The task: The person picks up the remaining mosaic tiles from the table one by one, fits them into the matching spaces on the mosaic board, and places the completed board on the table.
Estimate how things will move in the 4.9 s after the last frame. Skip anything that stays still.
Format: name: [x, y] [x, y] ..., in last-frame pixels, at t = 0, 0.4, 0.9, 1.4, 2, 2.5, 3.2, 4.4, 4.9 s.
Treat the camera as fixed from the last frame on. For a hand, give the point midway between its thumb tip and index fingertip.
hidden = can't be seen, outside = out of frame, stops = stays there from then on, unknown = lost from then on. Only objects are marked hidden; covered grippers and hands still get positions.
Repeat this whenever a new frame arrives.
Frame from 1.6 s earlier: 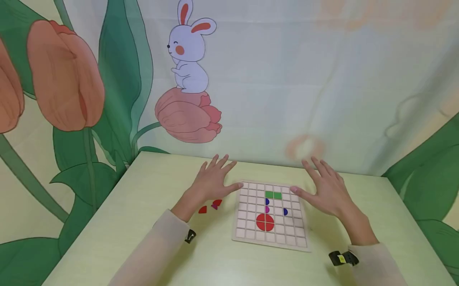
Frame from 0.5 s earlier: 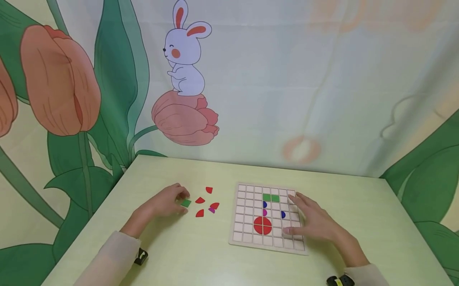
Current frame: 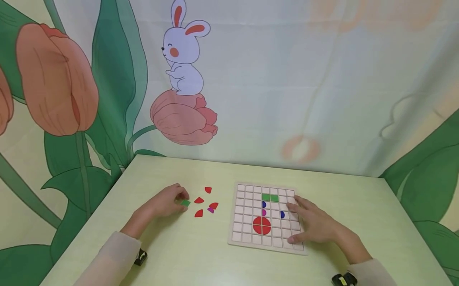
green square tile: [186, 203] [185, 203] [185, 206] [185, 207] [185, 206] [185, 205] [241, 189] [283, 196] [284, 198]
left hand: [192, 199] [191, 199] [189, 202] [189, 202] [190, 202] [189, 200] [242, 185] [280, 188] [279, 191]

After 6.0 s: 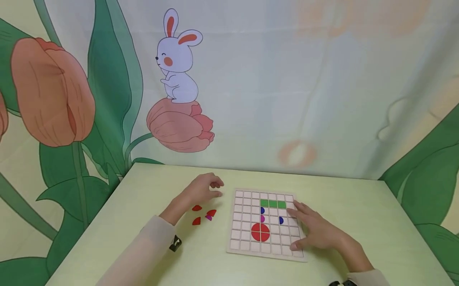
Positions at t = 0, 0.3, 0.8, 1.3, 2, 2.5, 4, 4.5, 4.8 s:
purple semicircle tile: [209, 218] [209, 218] [210, 217] [211, 218] [246, 198] [266, 199] [281, 212] stops
left hand: [223, 187] [212, 195] [211, 211] [212, 213] [246, 194] [263, 193] [277, 203] stops

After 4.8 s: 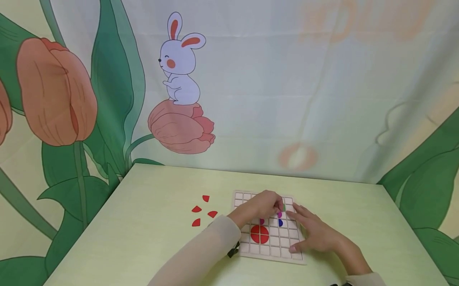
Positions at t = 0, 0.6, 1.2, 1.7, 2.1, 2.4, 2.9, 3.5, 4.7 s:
left hand: [276, 205] [276, 207] [277, 209] [276, 209] [273, 206] [251, 197] [213, 191] [208, 195] [212, 194]

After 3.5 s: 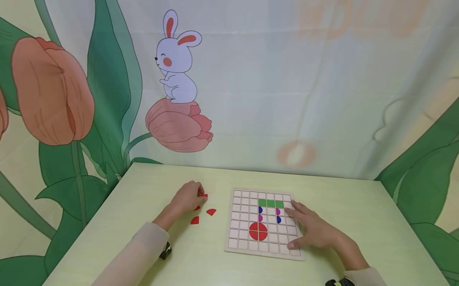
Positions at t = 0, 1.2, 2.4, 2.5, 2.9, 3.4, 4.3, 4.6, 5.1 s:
red quarter-circle tile: [204, 196] [209, 195] [259, 210] [262, 213] [271, 223] [272, 229] stops
left hand: [207, 193] [210, 192] [258, 202] [261, 204] [269, 213] [271, 218] [271, 222] [264, 217] [232, 202]

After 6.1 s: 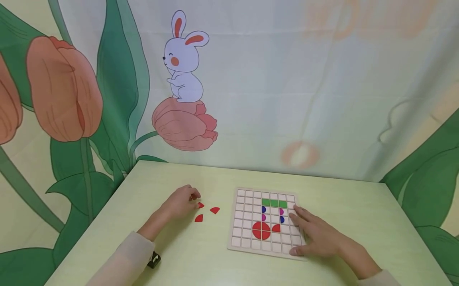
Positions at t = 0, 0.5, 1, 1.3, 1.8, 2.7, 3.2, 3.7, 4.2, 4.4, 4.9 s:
red quarter-circle tile: [200, 205] [200, 206] [198, 205] [200, 199] [224, 202] [278, 216] [285, 224] [285, 229] stops
left hand: [202, 198] [202, 202] [201, 201] [204, 197] [226, 195] [273, 208] [279, 214] [280, 219] [279, 219] [279, 220] [253, 204]

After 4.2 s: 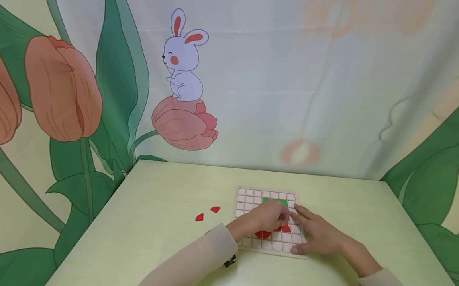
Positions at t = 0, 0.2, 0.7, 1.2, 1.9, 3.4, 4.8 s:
red quarter-circle tile: [215, 209] [215, 209] [215, 209] [215, 209] [217, 206] [278, 230] [279, 236]
left hand: [280, 218] [279, 219] [254, 203] [220, 204] [219, 201] [272, 220] [274, 225]

